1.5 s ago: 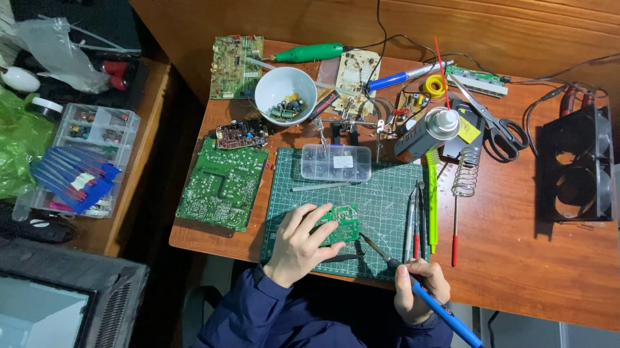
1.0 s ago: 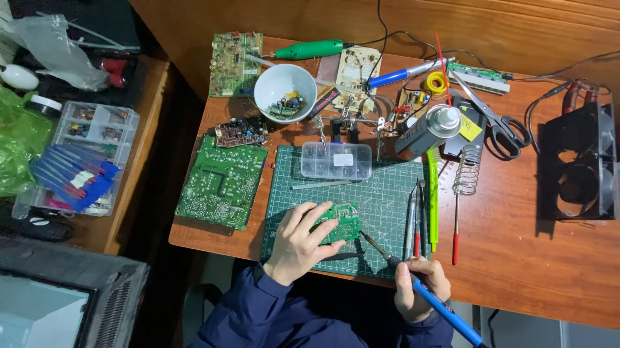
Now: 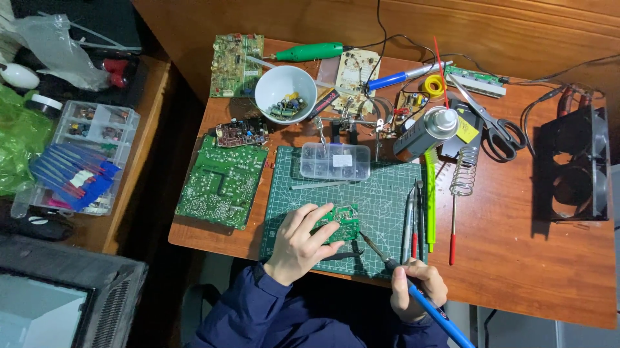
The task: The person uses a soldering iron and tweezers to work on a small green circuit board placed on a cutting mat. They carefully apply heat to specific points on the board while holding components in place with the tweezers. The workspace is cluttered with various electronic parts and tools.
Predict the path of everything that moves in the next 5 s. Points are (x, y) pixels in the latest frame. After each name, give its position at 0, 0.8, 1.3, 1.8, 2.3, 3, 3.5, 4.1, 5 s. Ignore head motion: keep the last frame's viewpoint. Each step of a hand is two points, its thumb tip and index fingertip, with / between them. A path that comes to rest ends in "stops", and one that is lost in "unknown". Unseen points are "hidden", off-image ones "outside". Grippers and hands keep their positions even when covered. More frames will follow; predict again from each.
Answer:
blue-handled soldering iron: (414, 290) (410, 291) (411, 290) (413, 290) (417, 289) (416, 286) (419, 274) (417, 284) (421, 285)
right hand: (400, 267)/(404, 274) (396, 269)/(401, 272) (398, 268)/(401, 272) (400, 268)/(403, 273) (404, 268)/(408, 275) (401, 263)/(406, 269) (399, 264)/(412, 258) (404, 263)/(410, 273) (408, 263)/(412, 275)

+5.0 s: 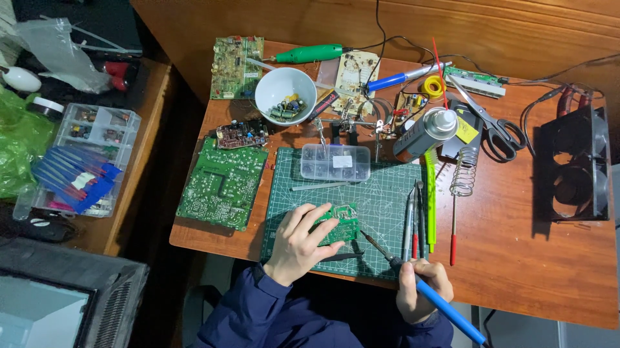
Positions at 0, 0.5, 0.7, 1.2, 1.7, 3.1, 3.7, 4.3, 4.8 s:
right hand: (408, 264)/(412, 275) (403, 263)/(409, 271) (403, 262)/(408, 271) (404, 264)/(409, 273) (403, 263)/(407, 273) (401, 267)/(405, 273) (397, 268)/(403, 273) (397, 269)/(402, 274) (405, 265)/(408, 272)

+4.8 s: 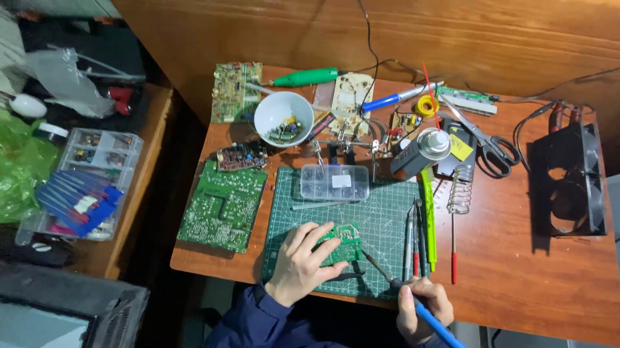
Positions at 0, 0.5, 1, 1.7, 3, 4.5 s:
blue-handled soldering iron: (418, 307) (416, 312) (415, 312) (420, 310) (417, 307) (432, 306)
black curved tweezers: (344, 276) (344, 276) (344, 276) (344, 276) (344, 276) (364, 269)
left hand: (345, 258)/(335, 244) (344, 260)/(335, 244) (344, 260)/(335, 245) (345, 261)/(335, 246) (342, 289)/(331, 278) (363, 274)/(368, 262)
right hand: (406, 287)/(410, 293) (403, 289)/(407, 297) (402, 289)/(406, 296) (407, 289)/(411, 298) (409, 290)/(412, 294) (425, 290)/(429, 288)

